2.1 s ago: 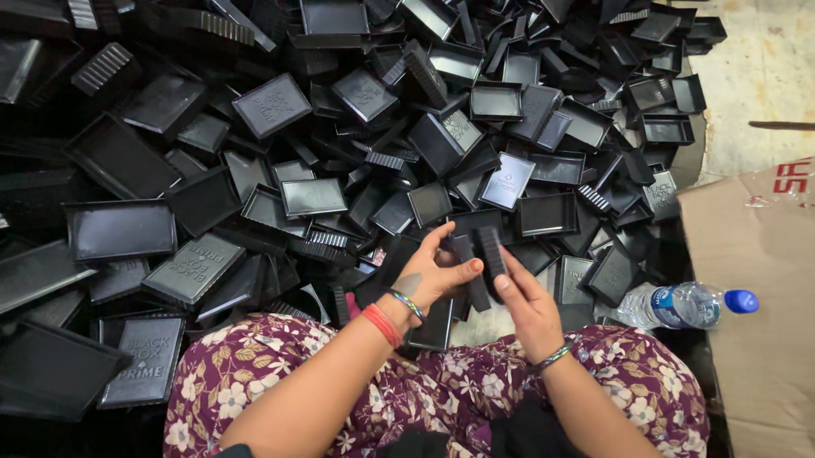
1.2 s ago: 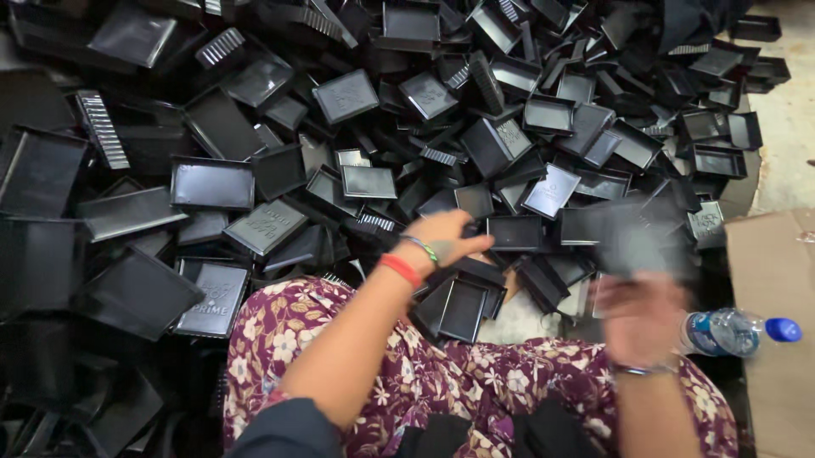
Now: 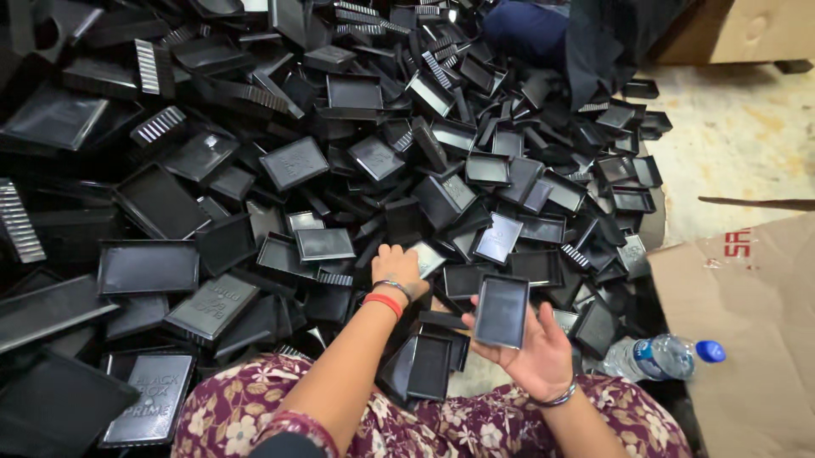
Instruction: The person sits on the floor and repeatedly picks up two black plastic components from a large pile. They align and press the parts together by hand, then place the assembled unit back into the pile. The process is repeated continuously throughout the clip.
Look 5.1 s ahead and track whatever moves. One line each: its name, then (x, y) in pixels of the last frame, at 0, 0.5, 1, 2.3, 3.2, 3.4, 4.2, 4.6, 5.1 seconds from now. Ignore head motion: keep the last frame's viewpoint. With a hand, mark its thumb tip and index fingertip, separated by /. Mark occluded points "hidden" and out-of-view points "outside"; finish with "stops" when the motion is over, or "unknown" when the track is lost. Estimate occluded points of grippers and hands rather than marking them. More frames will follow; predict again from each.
black plastic case tray: (500, 310) (489, 297) (479, 313) hidden hidden hidden hidden hidden hidden
black plastic case lid: (424, 258) (466, 282) (478, 309) hidden hidden hidden hidden hidden hidden
black plastic case tray: hidden hidden hidden (478, 332) (498, 304) (506, 310) (483, 302) (612, 268) hidden
black plastic case lid: hidden hidden hidden hidden hidden (492, 305) (484, 295) (610, 264) hidden
black plastic case tray: (429, 366) (429, 366) (429, 366) (429, 366) (429, 366) (429, 366) (429, 366) (429, 366) (453, 353)
left hand: (426, 281)/(416, 261) (502, 329)/(465, 277) (470, 281)/(453, 283) (458, 314)/(443, 293) (430, 284)/(425, 263) (487, 311)/(481, 270) (477, 294)/(467, 275) (461, 302)/(452, 287) (435, 288)/(428, 286)
right hand: (547, 309)/(497, 294) (509, 316)/(502, 286) (489, 332)/(488, 305) (500, 329)/(484, 323) (514, 325)/(509, 296) (513, 335)/(512, 297) (500, 329)/(505, 300) (642, 318)/(642, 310) (443, 355)/(469, 315)

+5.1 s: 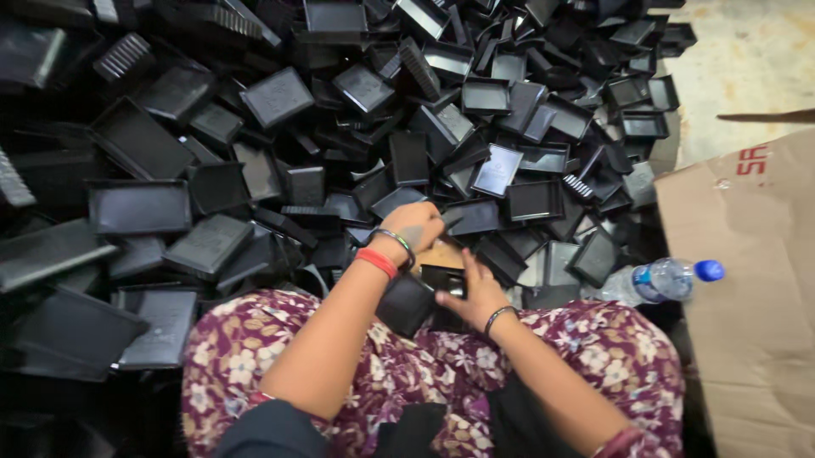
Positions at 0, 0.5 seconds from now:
black plastic case tray: (446, 282) (488, 248)
left hand: (435, 227)/(429, 226) (434, 250)/(439, 223)
right hand: (445, 292)/(470, 253) (508, 247)/(522, 251)

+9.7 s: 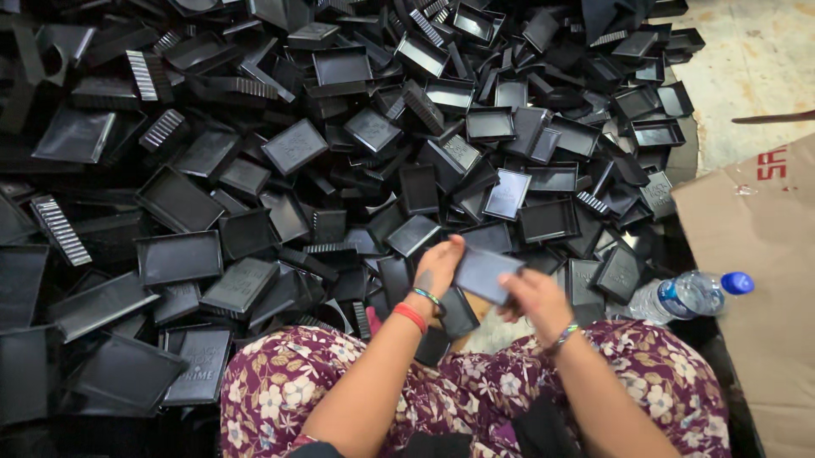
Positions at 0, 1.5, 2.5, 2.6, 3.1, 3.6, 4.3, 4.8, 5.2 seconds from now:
black plastic case lid: hidden (495, 257) (481, 281) (492, 275) (515, 274) (517, 271) outside hidden hidden
black plastic case tray: hidden (558, 276) (530, 291) (519, 302) (533, 282) (527, 279) outside hidden hidden
black plastic case half: hidden hidden hidden hidden hidden hidden hidden (425, 232) (439, 245)
left hand: (457, 236)/(464, 254) (485, 256)/(480, 244) (458, 249)/(460, 213) (464, 251)/(459, 219) (515, 278)/(503, 229) (529, 282)/(516, 239) (463, 245)/(446, 234) (439, 249)/(419, 231) (442, 259)/(429, 242)
right hand: (514, 274)/(509, 286) (567, 252)/(581, 244) (533, 258)/(532, 249) (523, 260)/(511, 251) (549, 256)/(531, 246) (532, 270)/(521, 245) outside (519, 283)/(511, 276) (510, 314)/(518, 297)

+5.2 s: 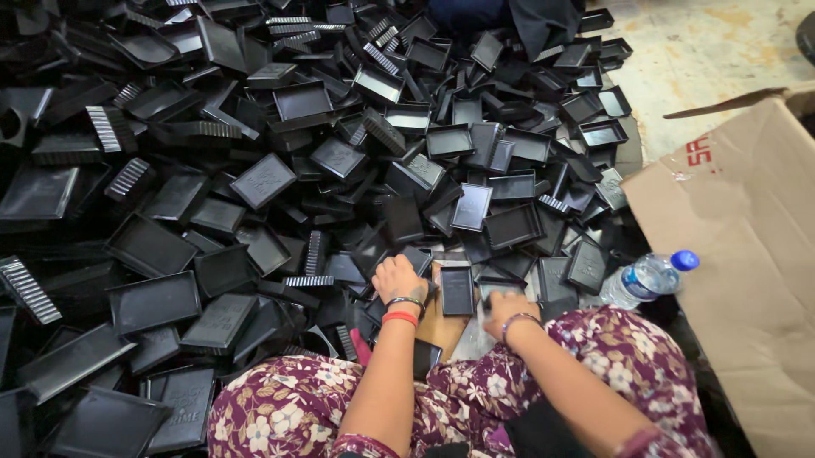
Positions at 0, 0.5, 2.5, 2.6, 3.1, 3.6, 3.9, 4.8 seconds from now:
black plastic case lid: (499, 290) (498, 270) hidden hidden hidden hidden hidden hidden
black plastic case half: (415, 262) (418, 286) hidden hidden (411, 270) (455, 305) (472, 310) hidden
left hand: (418, 275)/(404, 260) (472, 354)/(475, 303) (498, 240)/(479, 215) (495, 250)/(472, 220) (419, 290)/(408, 259) (467, 281)/(468, 254) (462, 264)/(469, 261) (467, 290)/(456, 263)
right hand: (491, 321)/(497, 304) (505, 281)/(518, 256) (495, 237)/(489, 247) (490, 241)/(485, 251) (650, 236)/(651, 217) (463, 327)/(477, 276) (470, 310)/(477, 276) (529, 274)/(549, 256)

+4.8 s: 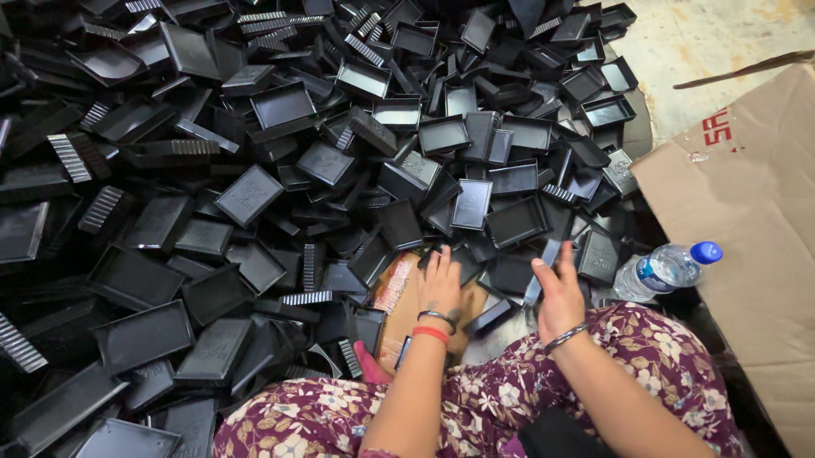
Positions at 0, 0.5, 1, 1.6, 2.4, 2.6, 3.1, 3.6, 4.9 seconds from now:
black plastic case tray: (541, 271) (515, 268) (498, 278) hidden hidden hidden hidden hidden hidden
black plastic case lid: (462, 265) (495, 273) (495, 276) hidden hidden hidden hidden hidden hidden
black plastic case tray: hidden (437, 265) (437, 265) (452, 265) (536, 278) (543, 250) (523, 262) (496, 271) hidden
black plastic case lid: hidden (489, 329) (489, 329) (489, 329) (511, 330) (489, 263) (506, 278) (491, 270) hidden
left hand: (472, 285)/(459, 258) (502, 284)/(477, 233) (487, 248)/(480, 240) (450, 269)/(446, 260) (499, 320)/(492, 308) (505, 274)/(488, 268) (496, 258)/(486, 248) (478, 236)/(477, 246) (416, 266)/(408, 248)
right hand: (536, 265)/(557, 244) (520, 276)/(511, 252) (490, 288)/(491, 259) (719, 250)/(735, 221) (537, 259)/(536, 251) (530, 261)/(543, 236) (524, 260)/(522, 237) (501, 286)/(503, 267) (499, 298)/(494, 289)

